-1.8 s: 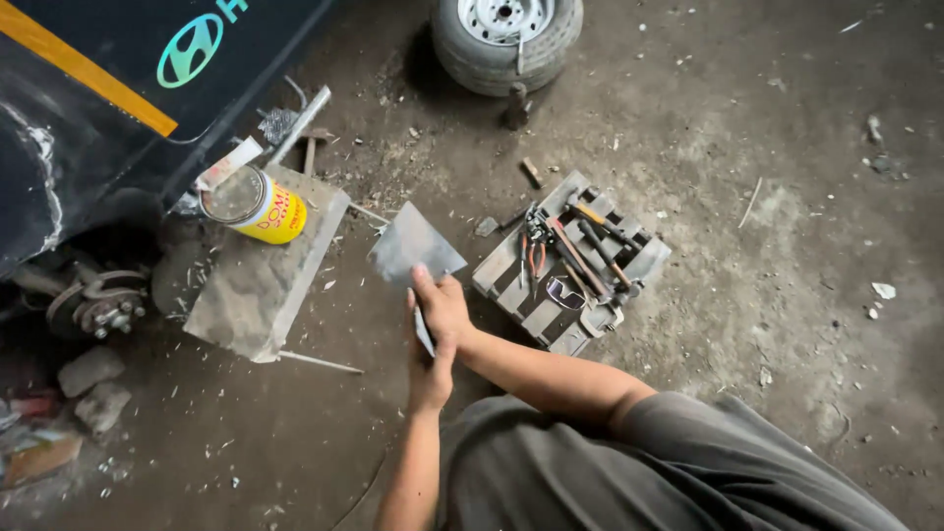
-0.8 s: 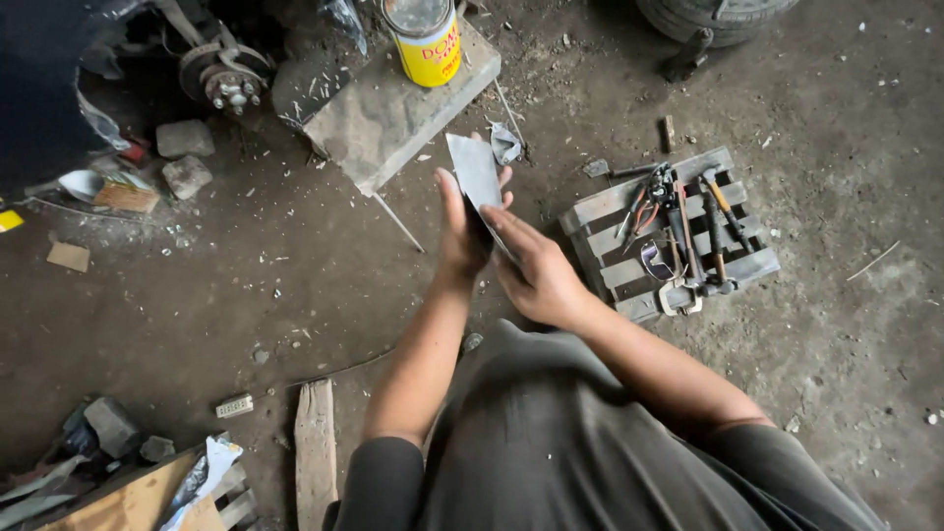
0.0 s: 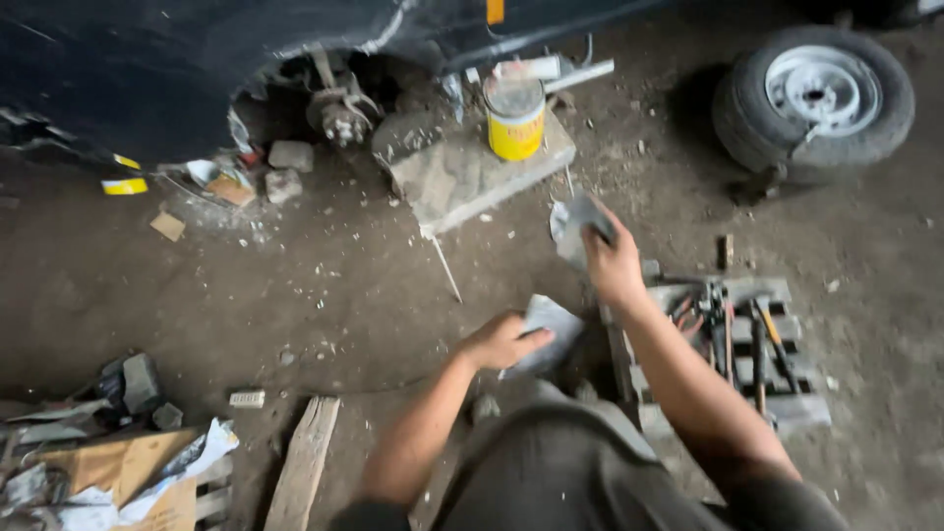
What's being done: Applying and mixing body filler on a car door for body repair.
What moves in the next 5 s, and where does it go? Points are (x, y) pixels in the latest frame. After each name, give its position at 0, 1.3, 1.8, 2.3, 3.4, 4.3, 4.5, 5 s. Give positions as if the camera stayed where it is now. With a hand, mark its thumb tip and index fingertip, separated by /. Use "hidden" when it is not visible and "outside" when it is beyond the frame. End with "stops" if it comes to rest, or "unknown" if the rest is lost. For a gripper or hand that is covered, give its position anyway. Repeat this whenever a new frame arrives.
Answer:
metal filler spreader: (549, 330) (482, 276) (501, 271) (475, 233) (431, 281) (438, 329) (440, 341) (446, 245)
metal filler spreader: (584, 230) (536, 196) (549, 190) (510, 278) (466, 298) (474, 300) (470, 317) (473, 292)
left hand: (542, 334)/(530, 341) (491, 290)/(493, 262) (488, 296)/(495, 257) (474, 273)/(473, 251) (449, 261)/(444, 273) (460, 298)/(431, 252) (431, 295)/(419, 272) (482, 292)/(462, 271)
right hand: (585, 230)/(586, 202) (544, 215)/(531, 178) (566, 187)/(594, 147) (531, 276)/(530, 267) (482, 303)/(465, 308) (484, 303)/(472, 302) (491, 301)/(470, 300) (495, 292)/(467, 287)

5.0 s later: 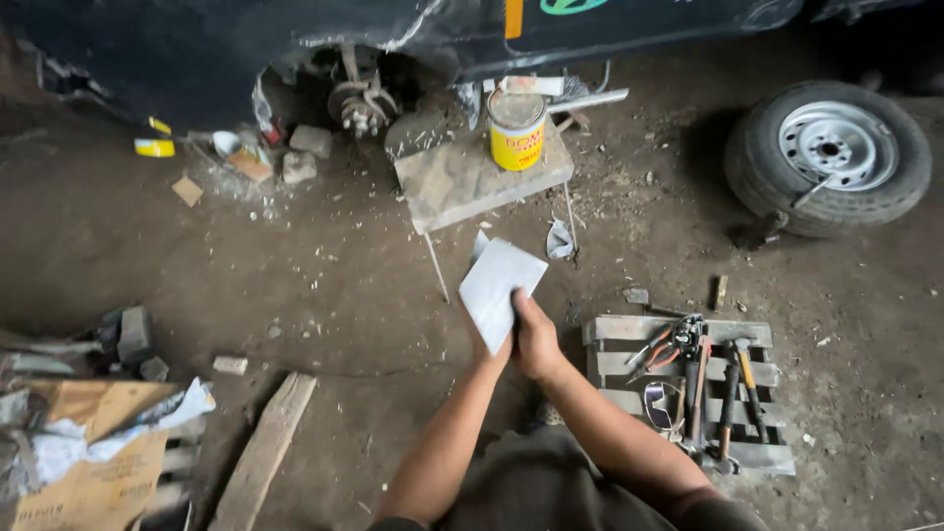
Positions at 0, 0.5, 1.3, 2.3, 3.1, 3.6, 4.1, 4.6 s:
metal filler spreader: (481, 245) (487, 258) (553, 252) (488, 321) (489, 336) (467, 317) (483, 323) (494, 319)
metal filler spreader: (500, 289) (498, 311) (569, 296) (536, 302) (515, 313) (498, 335) (479, 363) (486, 341)
left hand: (508, 295)/(492, 273) (532, 304)/(521, 277) (583, 449)/(566, 383) (491, 338)/(489, 303) (494, 335)/(487, 302) (449, 336)/(421, 303) (454, 337)/(477, 322) (465, 341)/(488, 321)
right hand: (522, 292)/(496, 285) (521, 314)/(505, 300) (583, 298)/(566, 288) (559, 316)/(576, 269) (526, 337)/(520, 320) (528, 340)/(524, 297) (501, 379)/(487, 340) (491, 397)/(478, 345)

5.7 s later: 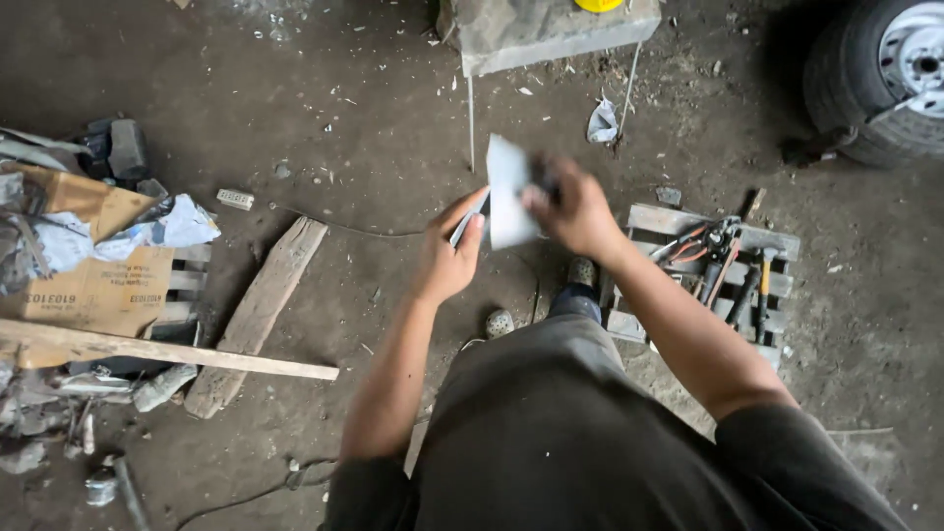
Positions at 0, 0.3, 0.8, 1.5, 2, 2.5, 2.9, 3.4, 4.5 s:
metal filler spreader: (469, 218) (480, 182) (479, 226) (559, 252) (525, 115) (522, 184) (472, 104) (493, 176) (493, 180)
metal filler spreader: (510, 192) (511, 187) (517, 215) (575, 203) (549, 111) (578, 145) (554, 191) (530, 174) (513, 175)
left hand: (479, 215)/(484, 190) (473, 208)/(475, 186) (482, 222)/(481, 213) (476, 217)/(479, 222) (599, 263)/(589, 181) (475, 153)/(449, 102) (397, 93)/(474, 30) (474, 176)/(498, 125) (469, 164)/(452, 138)
right hand: (539, 179)/(553, 158) (548, 178)/(557, 157) (517, 235)/(520, 202) (588, 208)/(582, 227) (561, 135)/(546, 144) (612, 156)/(583, 140) (568, 209)/(557, 199) (529, 191)/(525, 156) (507, 200)/(511, 155)

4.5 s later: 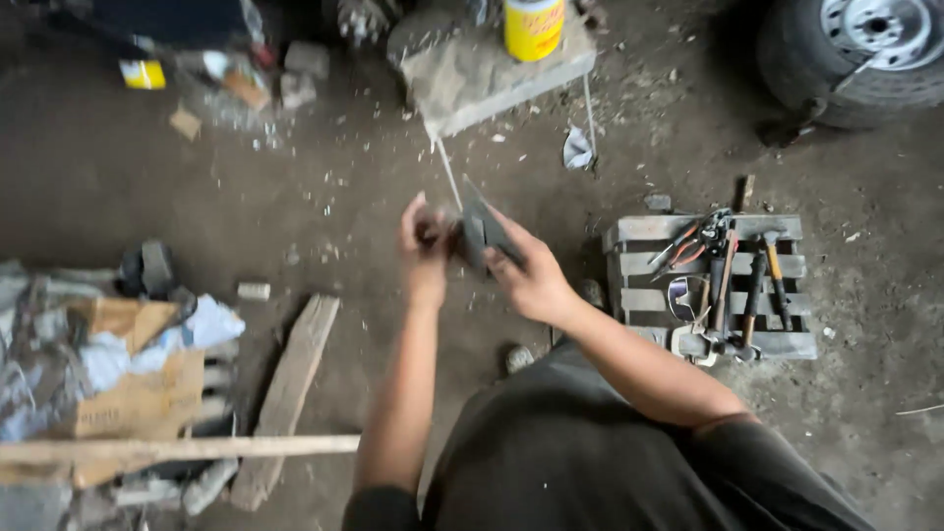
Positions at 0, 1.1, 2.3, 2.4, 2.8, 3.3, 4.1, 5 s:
metal filler spreader: (472, 236) (457, 223) (476, 264) (477, 273) (526, 284) (579, 199) (484, 123) (448, 51)
metal filler spreader: (490, 229) (482, 275) (520, 297) (524, 321) (552, 302) (586, 188) (498, 127) (587, 54)
left hand: (450, 224)/(433, 203) (447, 235)/(469, 213) (468, 270)/(465, 267) (466, 279)/(464, 273) (537, 266)/(534, 257) (486, 274)/(475, 280) (527, 211)/(490, 134) (444, 83)/(465, 103)
right hand: (488, 252)/(485, 211) (489, 286)/(482, 277) (522, 309)/(524, 273) (516, 298)/(538, 297) (538, 299)/(544, 291) (612, 175)/(612, 194) (510, 145)/(510, 161) (592, 94)/(590, 118)

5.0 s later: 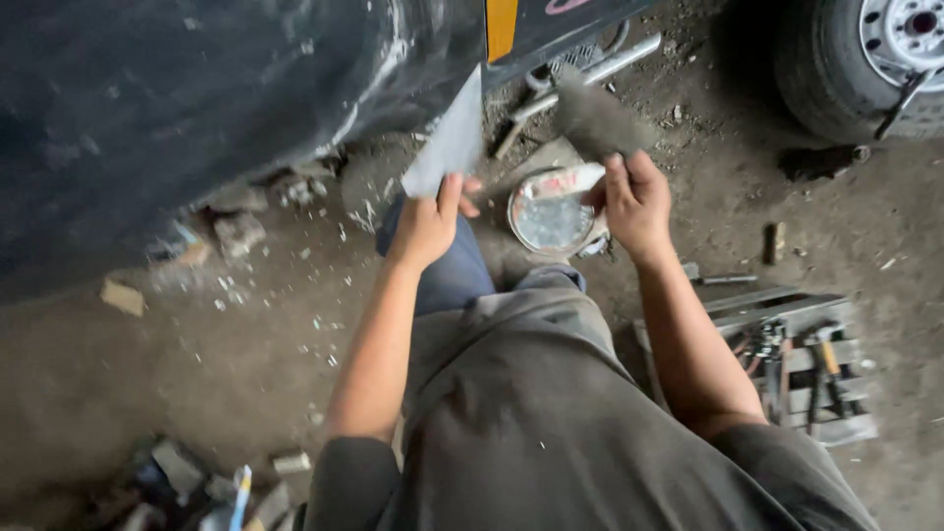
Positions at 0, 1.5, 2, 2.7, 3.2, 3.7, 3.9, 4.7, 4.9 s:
metal filler spreader: (448, 142) (546, 298) (586, 291) (483, 348) (466, 333) (488, 323) (490, 321) (498, 317) (522, 309)
metal filler spreader: (596, 118) (678, 226) (646, 251) (527, 320) (535, 306) (585, 315) (575, 251) (524, 219) (524, 222)
round metal can lid: (553, 214) (587, 230) (577, 221) (476, 302) (473, 274) (444, 273) stops
white and red hardener tube: (565, 181) (596, 203) (589, 196) (464, 282) (468, 264) (450, 261) stops
left hand: (456, 178)/(474, 186) (542, 258)/(535, 247) (564, 258)/(548, 242) (456, 338)/(457, 330) (443, 319)/(455, 315) (452, 289)/(447, 286) (622, 309)/(627, 283) (477, 266)/(478, 260) (503, 265)/(515, 265)
right hand: (611, 159)/(610, 179) (591, 204)/(606, 188) (603, 219)/(614, 186) (486, 287)/(489, 255) (497, 264)/(507, 265) (599, 300)/(584, 284) (593, 235)/(577, 229) (535, 218)/(513, 211) (525, 221)/(521, 213)

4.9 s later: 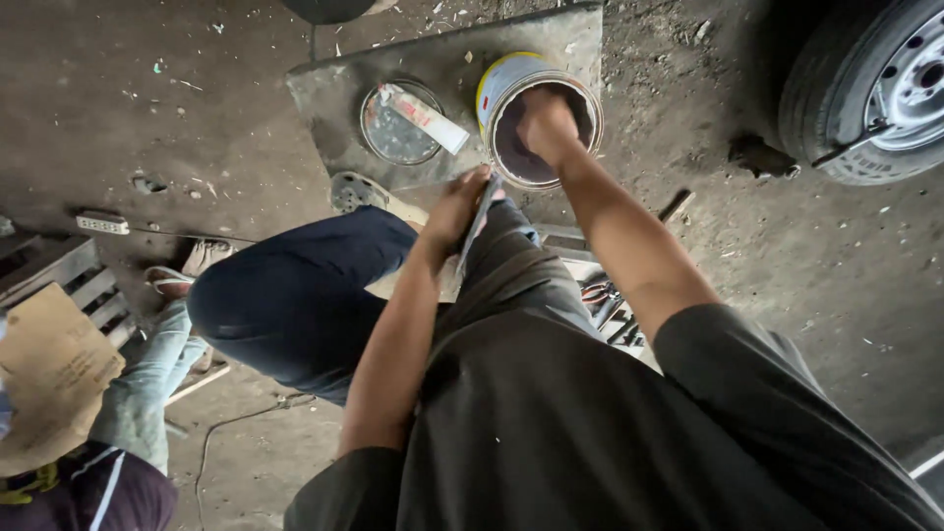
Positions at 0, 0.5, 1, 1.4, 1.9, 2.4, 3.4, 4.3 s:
metal filler spreader: (476, 224) (511, 203) (478, 198) (443, 142) (504, 75) (555, 167) (553, 202) (566, 199)
metal filler spreader: (529, 124) (522, 128) (516, 132) (560, 132) (637, 183) (631, 262) (666, 198) (727, 176)
left hand: (481, 166)/(491, 169) (499, 153)/(507, 186) (467, 147)/(469, 170) (432, 128)/(429, 102) (483, 56)/(480, 59) (521, 132)/(539, 125) (490, 180)/(517, 146) (516, 168)/(554, 147)
right hand: (524, 115)/(524, 102) (507, 137)/(501, 128) (522, 136)/(539, 130) (593, 152)/(579, 129) (672, 221)/(674, 189) (651, 284)/(657, 302) (632, 237)/(656, 235) (773, 217)/(783, 139)

